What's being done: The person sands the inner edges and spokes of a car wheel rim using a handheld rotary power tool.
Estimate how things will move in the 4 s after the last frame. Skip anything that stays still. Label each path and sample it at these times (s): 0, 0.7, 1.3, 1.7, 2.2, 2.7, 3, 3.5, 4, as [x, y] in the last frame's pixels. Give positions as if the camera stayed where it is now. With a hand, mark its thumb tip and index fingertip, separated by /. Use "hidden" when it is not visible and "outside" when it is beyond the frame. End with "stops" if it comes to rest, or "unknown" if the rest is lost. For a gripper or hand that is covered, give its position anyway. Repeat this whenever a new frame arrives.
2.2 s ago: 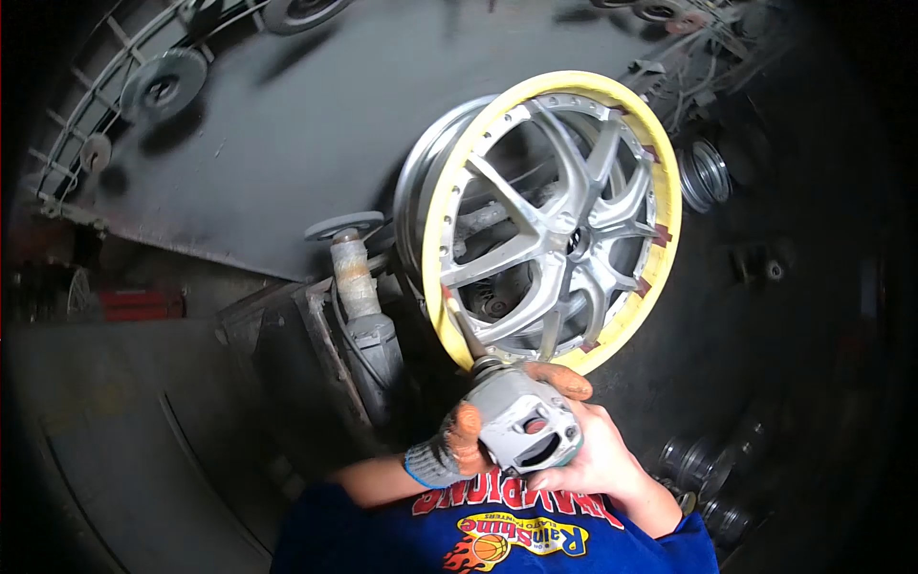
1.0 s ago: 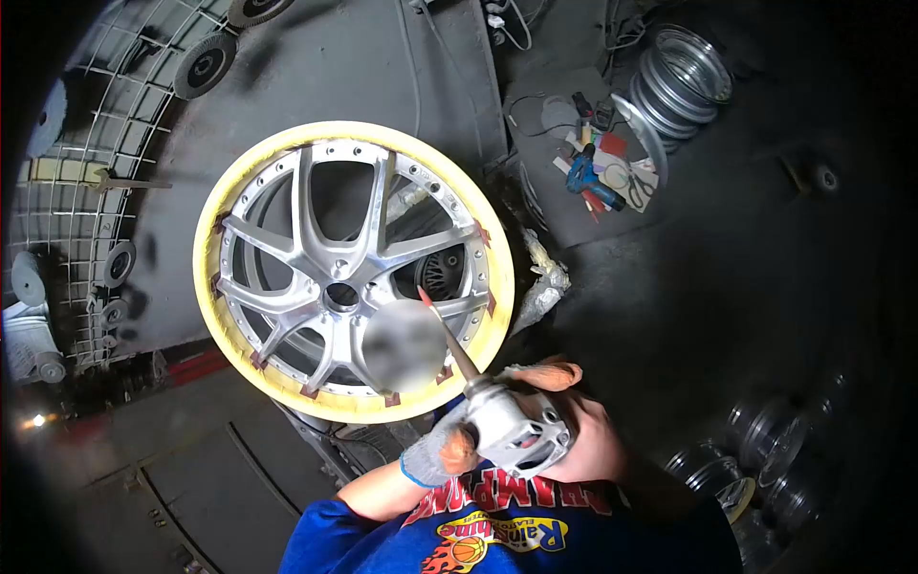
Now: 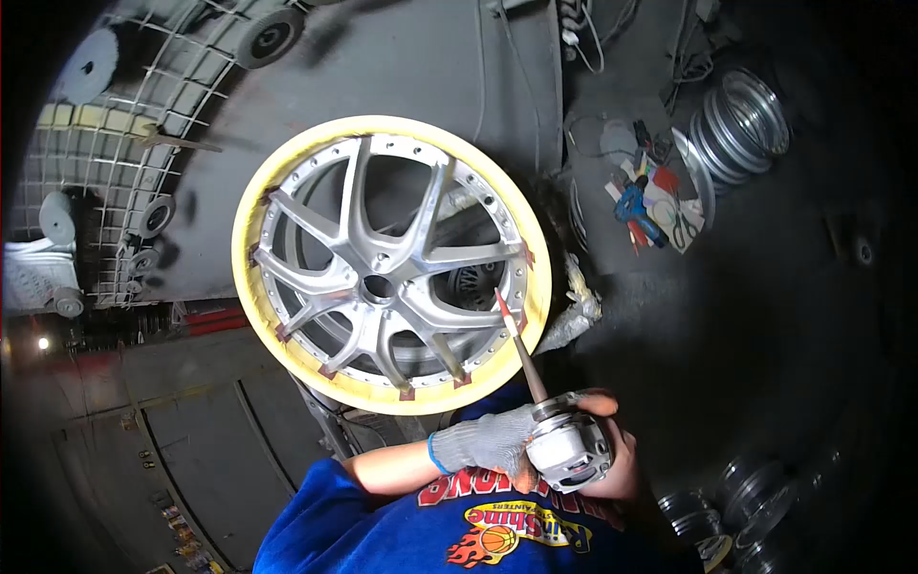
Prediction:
gray rotary grinder with tapered sanding tip: [559, 436] [534, 463] [539, 495] [529, 469] [536, 430] [534, 425] [537, 424] stops
left hand: [520, 497]/[607, 404] [510, 435]/[525, 460] [520, 523]/[570, 493] [514, 464]/[551, 449] [521, 414]/[574, 424] [518, 408]/[571, 413] [520, 404]/[574, 411] [521, 401]/[575, 404] [499, 388]/[569, 401]
right hand: [561, 468]/[583, 417] [499, 492]/[523, 462] [510, 515]/[539, 488] [504, 495]/[529, 463] [504, 466]/[530, 440] [505, 464]/[532, 432] [506, 464]/[533, 428] [512, 466]/[533, 426] [518, 458]/[539, 413]

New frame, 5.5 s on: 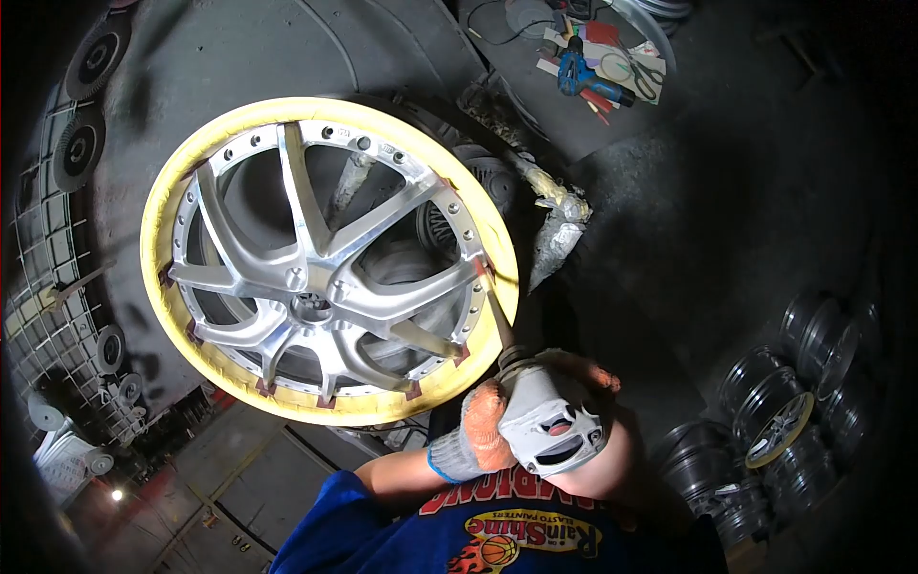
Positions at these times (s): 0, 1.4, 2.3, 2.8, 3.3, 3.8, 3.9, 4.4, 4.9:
left hand: [451, 394]/[568, 362] [445, 384]/[572, 358] [448, 381]/[575, 363] [447, 397]/[579, 370] [470, 403]/[592, 374] [440, 385]/[565, 369] [460, 386]/[577, 367] [445, 402]/[590, 374] [439, 393]/[584, 367]

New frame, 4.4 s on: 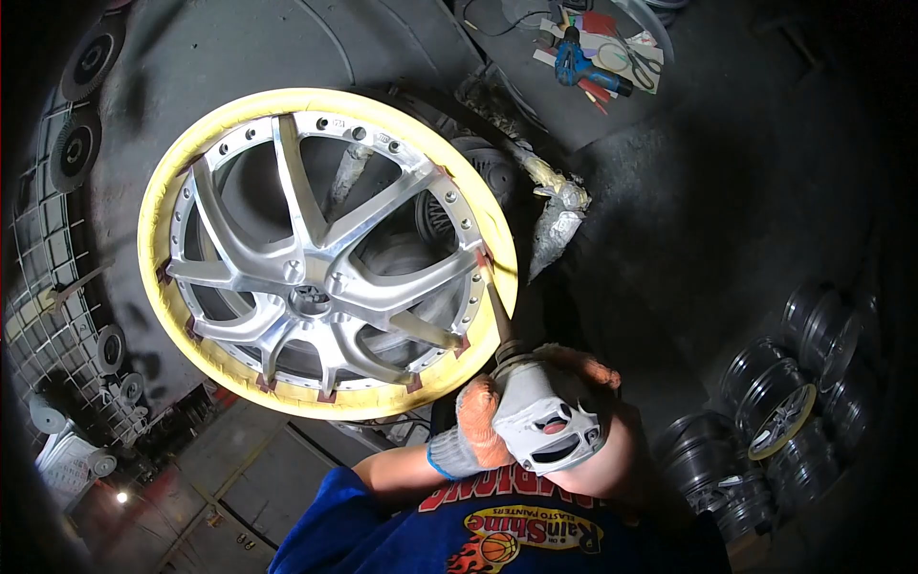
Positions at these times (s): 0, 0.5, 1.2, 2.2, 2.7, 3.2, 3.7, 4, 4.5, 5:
gray rotary grinder with tapered sanding tip: [531, 395] [533, 394] [524, 399] [524, 393] [524, 397] [526, 399] [533, 404] [544, 404] [554, 404] [564, 405]
left hand: [443, 391]/[592, 362] [438, 383]/[586, 355] [438, 390]/[594, 369] [423, 385]/[572, 363] [470, 405]/[595, 362] [438, 396]/[581, 371] [464, 413]/[570, 370] [466, 400]/[584, 360] [493, 408]/[590, 368] [523, 415]/[601, 364]
right hand: [532, 450]/[538, 381] [535, 448]/[540, 382] [523, 456]/[537, 398] [527, 447]/[541, 384] [528, 450]/[538, 389] [528, 451]/[540, 394] [528, 450]/[540, 392] [534, 449]/[549, 393] [542, 446]/[549, 390] [555, 434]/[563, 376]

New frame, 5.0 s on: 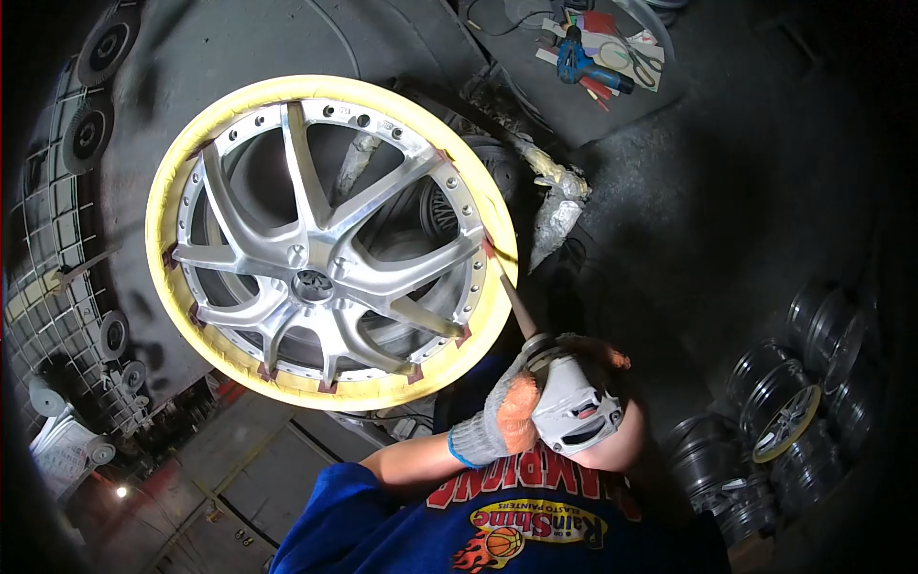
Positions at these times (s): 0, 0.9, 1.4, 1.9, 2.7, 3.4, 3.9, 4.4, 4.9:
gray rotary grinder with tapered sanding tip: [564, 387] [565, 393] [561, 394] [564, 392] [551, 392] [541, 385] [530, 374] [534, 364] [529, 366]
left hand: [521, 390]/[601, 345] [534, 405]/[586, 352] [531, 412]/[592, 352] [543, 403]/[578, 353] [508, 396]/[596, 374] [472, 366]/[602, 349] [441, 361]/[597, 339] [444, 341]/[605, 340] [434, 346]/[601, 341]
right hand: [555, 419]/[563, 361] [558, 434]/[569, 383] [553, 435]/[567, 385] [551, 436]/[568, 383] [540, 438]/[553, 386] [537, 435]/[548, 377] [535, 429]/[544, 373] stops

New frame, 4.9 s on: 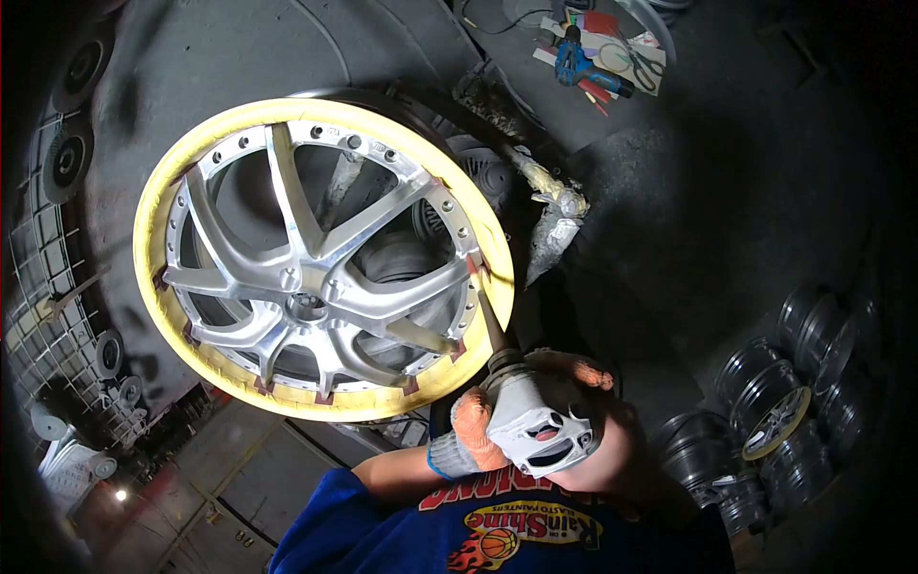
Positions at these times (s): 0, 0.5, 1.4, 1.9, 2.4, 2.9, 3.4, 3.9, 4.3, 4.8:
gray rotary grinder with tapered sanding tip: [525, 402] [528, 399] [470, 428] [464, 411] [463, 413] [464, 416] [473, 409] stops
right hand: [528, 462]/[542, 399] [526, 457]/[543, 403] [508, 496]/[526, 406] [501, 480]/[521, 392] [504, 484]/[521, 395] [504, 480]/[522, 391] [508, 472]/[530, 385] stops

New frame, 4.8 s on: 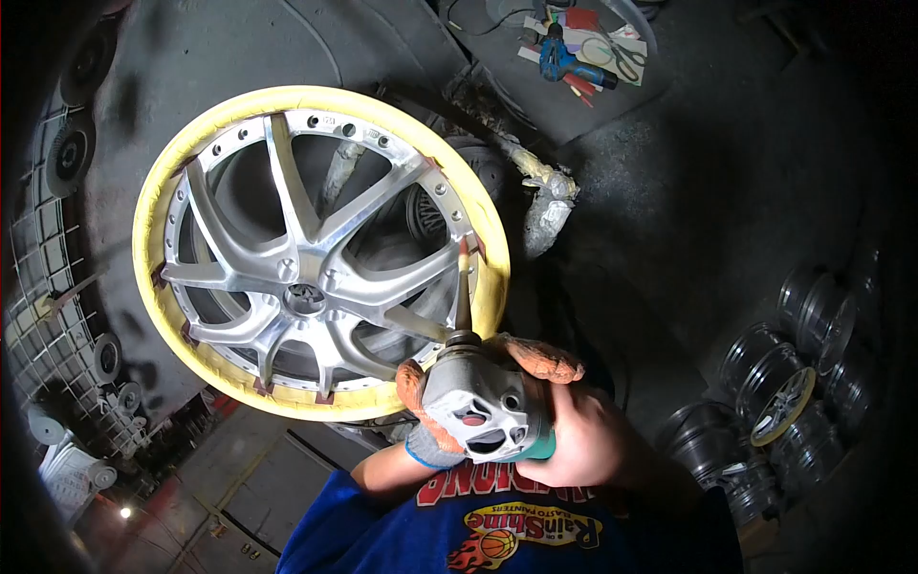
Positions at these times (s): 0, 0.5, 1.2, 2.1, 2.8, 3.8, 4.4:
gray rotary grinder with tapered sanding tip: [473, 390] [483, 393] [508, 393] [541, 389] [552, 390] [549, 389] [532, 388]
right hand: [517, 459]/[532, 362] [526, 457]/[540, 365] [541, 456]/[543, 385] [545, 450]/[552, 385] [550, 445]/[559, 379] [549, 448]/[552, 383] [540, 453]/[542, 387]

